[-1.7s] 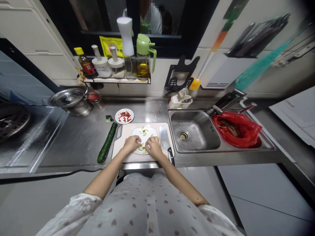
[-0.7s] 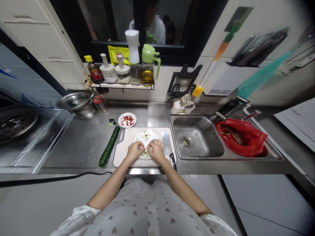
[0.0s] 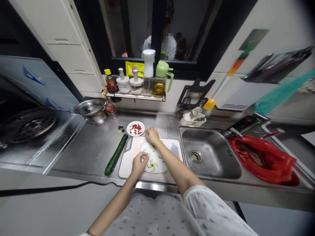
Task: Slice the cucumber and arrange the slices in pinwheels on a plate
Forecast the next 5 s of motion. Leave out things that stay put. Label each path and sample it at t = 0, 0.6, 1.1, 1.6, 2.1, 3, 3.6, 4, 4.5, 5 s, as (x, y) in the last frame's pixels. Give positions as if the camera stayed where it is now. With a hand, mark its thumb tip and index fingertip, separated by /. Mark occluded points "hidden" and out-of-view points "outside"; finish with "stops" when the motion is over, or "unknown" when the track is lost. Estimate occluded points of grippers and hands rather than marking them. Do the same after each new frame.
left hand: (148, 156)/(147, 156) (145, 155)/(144, 154) (144, 154)/(142, 153) (144, 154)/(142, 154) (145, 150)/(143, 149) (145, 151)/(145, 152) (146, 155)/(147, 156) (141, 151)/(140, 151) stops
right hand: (146, 133)/(145, 134) (144, 128)/(142, 128) (142, 128)/(141, 128) (142, 127)/(141, 127) (146, 129)/(144, 129) (148, 150)/(147, 151) (150, 155)/(148, 156) (151, 152)/(150, 153) (146, 153)/(146, 154) (146, 153)/(146, 154)

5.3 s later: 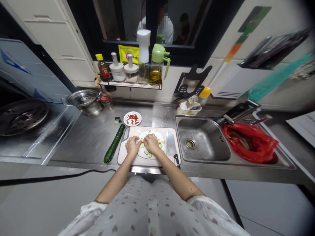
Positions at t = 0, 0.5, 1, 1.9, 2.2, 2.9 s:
left hand: (140, 140)/(139, 139) (141, 141)/(139, 140) (140, 140)/(138, 139) (139, 147)/(137, 145) stops
right hand: (145, 141)/(144, 142) (144, 140)/(144, 141) (145, 139)/(145, 140) (164, 153)/(164, 148) stops

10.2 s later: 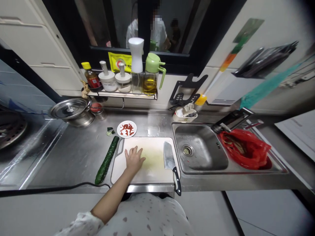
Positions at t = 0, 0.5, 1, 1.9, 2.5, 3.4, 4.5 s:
empty white square plate: hidden hidden (246, 214) (186, 157) (168, 145) (152, 130) (151, 129)
left hand: (144, 157)/(142, 149) (143, 157)/(142, 150) (144, 157)/(142, 150) (174, 163)/(168, 156) (156, 151)/(154, 147) (142, 133)/(141, 133) (142, 137)/(141, 134)

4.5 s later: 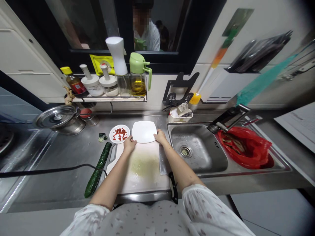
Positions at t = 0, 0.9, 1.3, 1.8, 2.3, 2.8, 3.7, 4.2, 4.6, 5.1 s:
long green cucumber: (98, 169) (98, 169) (98, 169) (98, 169) (96, 169) (97, 169) (117, 170) stops
black-handled kitchen knife: (167, 170) (167, 170) (167, 170) (167, 170) (167, 168) (167, 168) (167, 169) (165, 168) (164, 167) (152, 165)
left hand: (135, 141)/(135, 138) (136, 142)/(135, 138) (136, 142)/(136, 138) (119, 148)/(118, 143) (108, 158)/(101, 153) (104, 159)/(101, 155) (124, 171)/(125, 163) (123, 167)/(126, 161) (127, 169)/(127, 158) (127, 170)/(129, 159)
right hand: (155, 134)/(156, 131) (154, 136)/(158, 132) (153, 137)/(157, 132) (166, 149)/(166, 147) (168, 169)/(173, 169) (167, 168)/(172, 170) (167, 168)/(172, 170) (165, 164)/(167, 166) (163, 167)/(164, 167) (155, 169)/(154, 168)

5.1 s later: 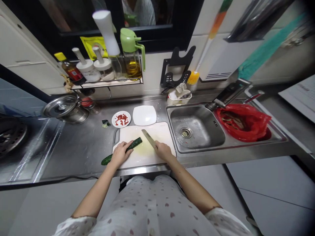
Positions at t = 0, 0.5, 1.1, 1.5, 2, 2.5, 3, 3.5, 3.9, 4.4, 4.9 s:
black-handled kitchen knife: (154, 144) (152, 144) (148, 143) (146, 143) (146, 144) (144, 142) (144, 142) (144, 142) (144, 142) stops
left hand: (131, 149)/(132, 140) (135, 145)/(138, 138) (138, 146)/(141, 140) stops
right hand: (156, 146)/(155, 146) (156, 147)/(154, 146) (151, 147)/(151, 147) (149, 148)/(149, 148) (149, 149)/(149, 148) (149, 148)/(147, 146) (149, 147)/(148, 147) (148, 147)/(147, 146) (148, 147)/(148, 147) (150, 149)/(148, 149) (149, 150)/(147, 148)

